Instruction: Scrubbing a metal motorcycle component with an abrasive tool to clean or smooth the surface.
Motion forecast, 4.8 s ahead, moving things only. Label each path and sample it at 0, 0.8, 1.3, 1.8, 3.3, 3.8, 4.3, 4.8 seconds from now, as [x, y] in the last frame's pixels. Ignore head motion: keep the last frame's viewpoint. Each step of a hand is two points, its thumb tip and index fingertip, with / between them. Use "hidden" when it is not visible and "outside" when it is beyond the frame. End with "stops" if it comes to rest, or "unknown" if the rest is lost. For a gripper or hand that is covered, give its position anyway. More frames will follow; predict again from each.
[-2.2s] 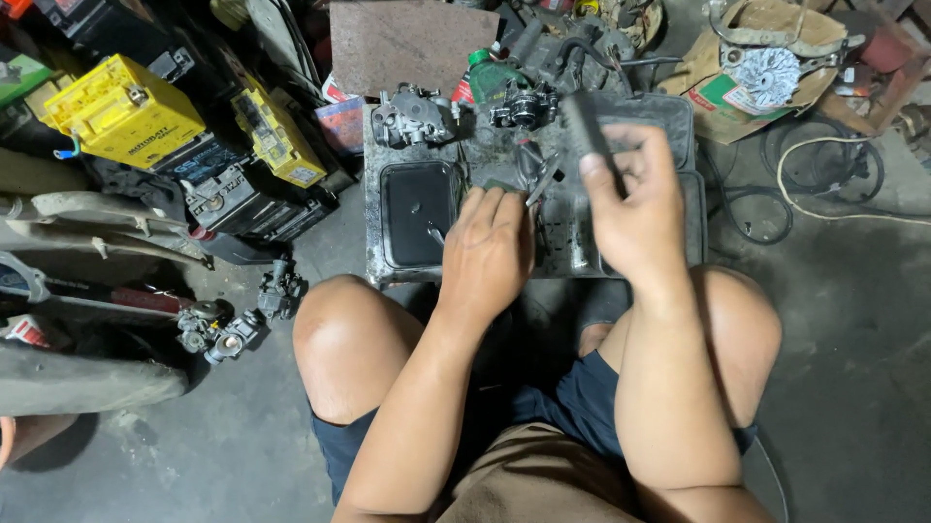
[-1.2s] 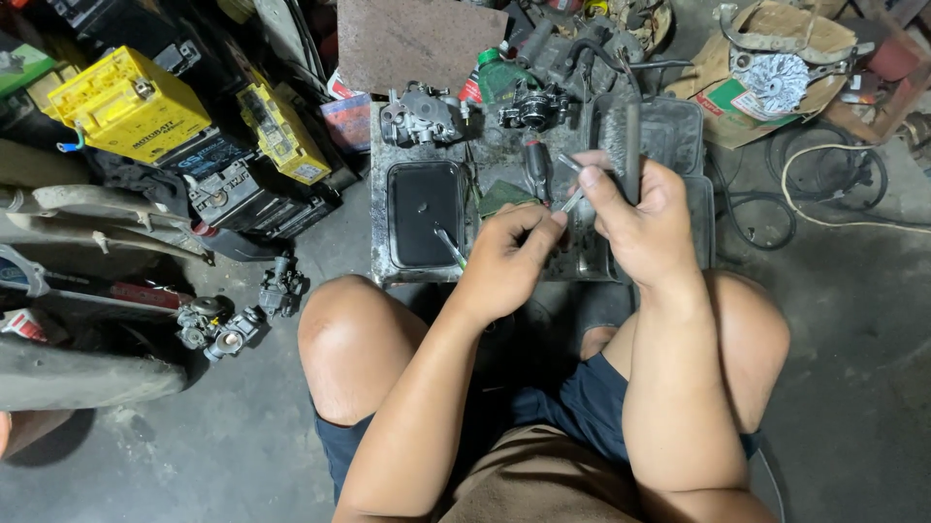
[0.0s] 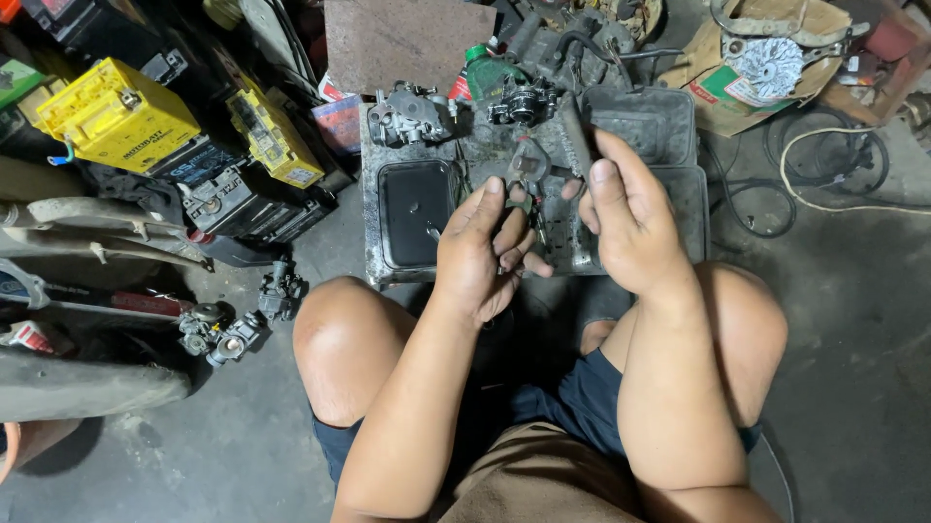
dark wire brush: [579, 148] [564, 165] [579, 147] [556, 169] [555, 171] [544, 173] [543, 172] [559, 158]
curved metal bracket: [515, 183] [502, 174] [506, 176] [495, 175] [493, 177] [499, 182] [492, 179] [500, 178]
left hand: [493, 182]/[519, 195] [477, 181]/[504, 210] [484, 180]/[507, 214] [477, 180]/[501, 207] [481, 180]/[498, 196] [492, 186]/[509, 204] stops
right hand: [606, 170]/[577, 136] [586, 184]/[568, 147] [605, 168]/[589, 118] [563, 194]/[557, 139] [543, 198]/[545, 138] [536, 199]/[536, 141] [539, 199]/[537, 141] [542, 186]/[553, 121]

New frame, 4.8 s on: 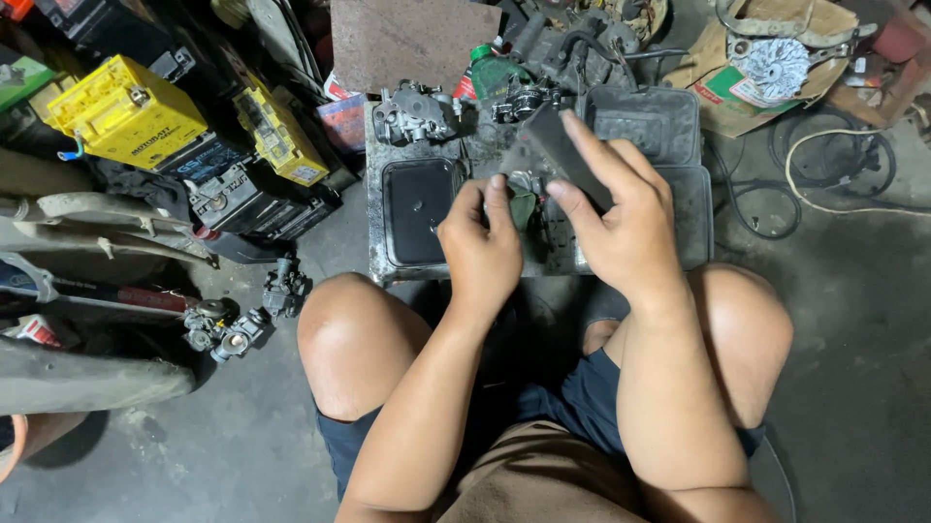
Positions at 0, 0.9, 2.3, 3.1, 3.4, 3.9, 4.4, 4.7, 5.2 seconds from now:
dark wire brush: [564, 154] [547, 164] [555, 166] [549, 164] [573, 147] [556, 157] [559, 157] [563, 149] [588, 150]
curved metal bracket: [505, 174] [496, 177] [497, 176] [490, 175] [508, 176] [495, 174] [484, 174] [483, 173] [519, 187]
left hand: [492, 183]/[511, 197] [488, 181]/[509, 198] [488, 181]/[506, 197] [478, 179]/[503, 193] [487, 182]/[513, 202] [471, 177]/[500, 200] [456, 170]/[485, 193] [469, 176]/[492, 185] [502, 190]/[515, 213]
right hand: [546, 183]/[559, 117] [542, 190]/[545, 129] [551, 194]/[552, 133] [542, 193]/[547, 133] [573, 167]/[570, 105] [574, 186]/[560, 136] [570, 176]/[560, 125] [574, 178]/[592, 113] [570, 190]/[589, 130]

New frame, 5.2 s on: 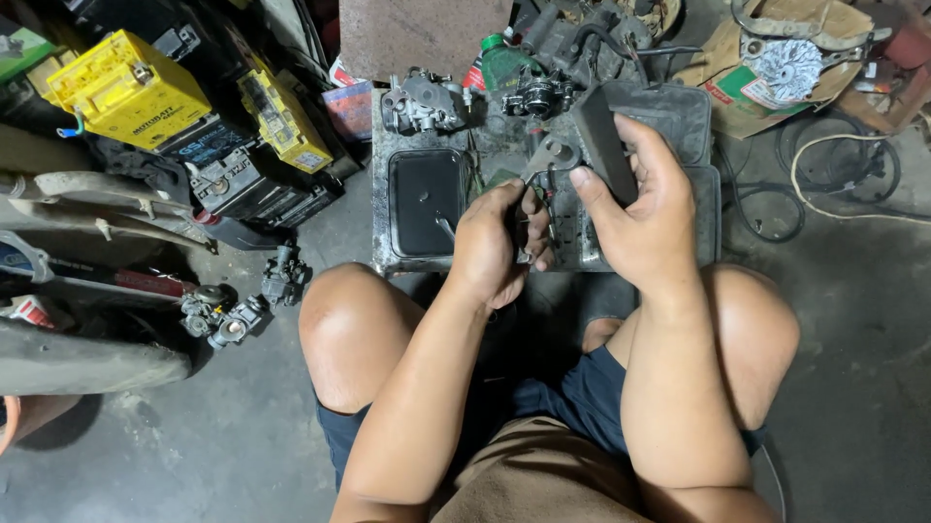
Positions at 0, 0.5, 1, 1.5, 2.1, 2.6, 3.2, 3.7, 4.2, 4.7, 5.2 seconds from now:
dark wire brush: [602, 141] [616, 140] [690, 132] [696, 134] [695, 139] [644, 153] [582, 159] [546, 169] [554, 167] stops
curved metal bracket: [529, 177] [551, 180] [573, 155] [575, 151] [574, 155] [557, 184] [524, 175] [521, 184] [523, 183] [518, 182] [515, 183]
left hand: [512, 181]/[525, 204] [532, 175]/[562, 189] [520, 175]/[520, 174] [531, 216]/[533, 221] [530, 196]/[487, 174] [543, 187]/[558, 198] [505, 179]/[525, 191] stops
right hand: [582, 182]/[604, 121] [592, 164]/[605, 120] [651, 145]/[648, 123] [652, 149]/[650, 128] [652, 150]/[649, 130] [607, 161]/[602, 141] [581, 169]/[587, 137] [544, 179]/[562, 180] [550, 175]/[573, 171] stops

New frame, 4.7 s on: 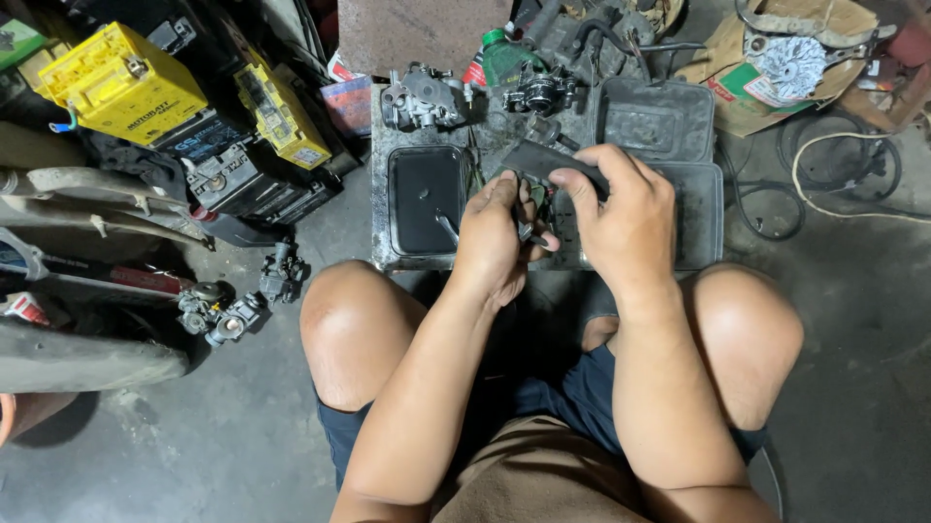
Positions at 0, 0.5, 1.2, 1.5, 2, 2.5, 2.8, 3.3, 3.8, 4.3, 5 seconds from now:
dark wire brush: [559, 167] [558, 167] [552, 167] [540, 171] [545, 166] [535, 175] [535, 176] [545, 167] [548, 166] [579, 145] [556, 170]
left hand: [504, 176]/[524, 193] [503, 175]/[523, 193] [491, 180]/[515, 195] [504, 185]/[523, 201] [501, 181]/[520, 197] [508, 188]/[528, 207] [506, 188]/[527, 205] [505, 182]/[525, 201] [495, 181]/[518, 194] [484, 176]/[500, 191] [499, 179]/[514, 194]
right hand: [554, 169]/[572, 166] [553, 170]/[568, 167] [549, 171]/[566, 165] [534, 174]/[557, 169] [542, 172]/[570, 166] [530, 179]/[558, 171] [531, 179]/[556, 173] [540, 173]/[566, 165] [542, 170]/[569, 165] [575, 148]/[595, 148] [550, 167]/[569, 165]

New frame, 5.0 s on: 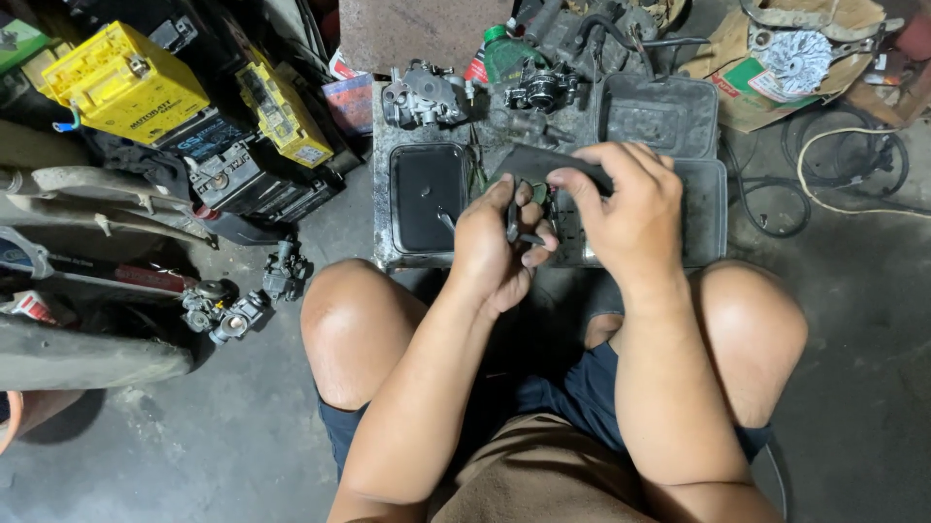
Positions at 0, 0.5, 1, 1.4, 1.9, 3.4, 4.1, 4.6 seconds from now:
dark wire brush: [559, 169] [554, 170] [558, 167] [581, 168] [554, 170] [548, 170] [577, 143] [542, 166]
curved metal bracket: [514, 180] [520, 183] [513, 178] [493, 172] [504, 182] stops
left hand: [501, 178]/[516, 193] [504, 184]/[521, 200] [500, 174]/[514, 193] [476, 173]/[492, 190] [489, 181]/[505, 194] [496, 182]/[514, 196] stops
right hand: [552, 166]/[572, 164] [546, 172]/[569, 167] [551, 169]/[574, 165] [572, 166]/[594, 160] [545, 171]/[568, 164] [540, 171]/[565, 163] [572, 144]/[597, 142] [535, 161]/[562, 157]

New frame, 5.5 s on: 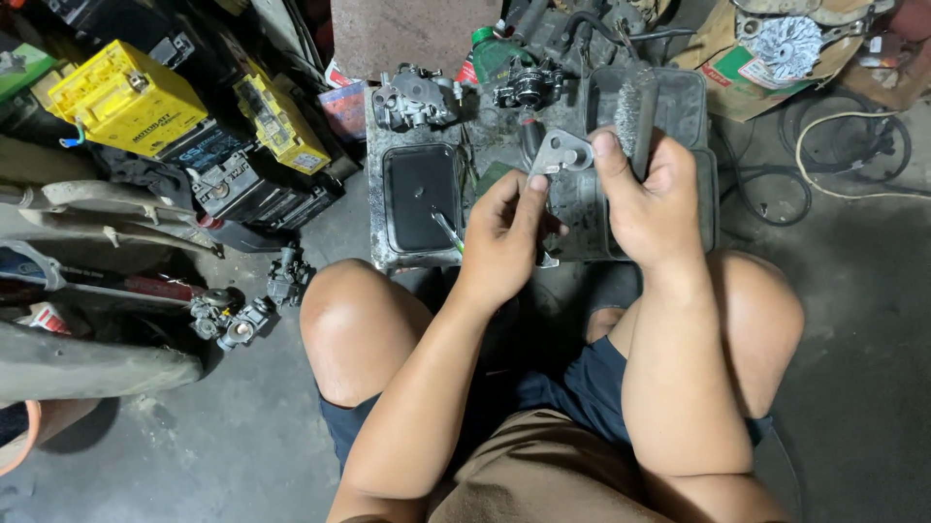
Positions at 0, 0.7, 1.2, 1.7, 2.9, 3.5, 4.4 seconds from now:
dark wire brush: [636, 123] [614, 130] [622, 126] [627, 128] [545, 131] [539, 144] [543, 137]
curved metal bracket: [545, 169] [531, 176] [536, 166] [521, 167] [499, 166] [494, 167] [509, 173]
left hand: [541, 181]/[548, 219] [528, 182]/[533, 207] [535, 194]/[544, 202] [541, 196]/[538, 196] [493, 185]/[517, 193] [487, 182]/[515, 194] [507, 190]/[529, 198]
right hand: [596, 136]/[589, 153] [582, 147]/[558, 141] [589, 144]/[571, 134] [596, 142]/[578, 131] [557, 162]/[554, 99] [554, 176]/[545, 115] [555, 172]/[553, 109]

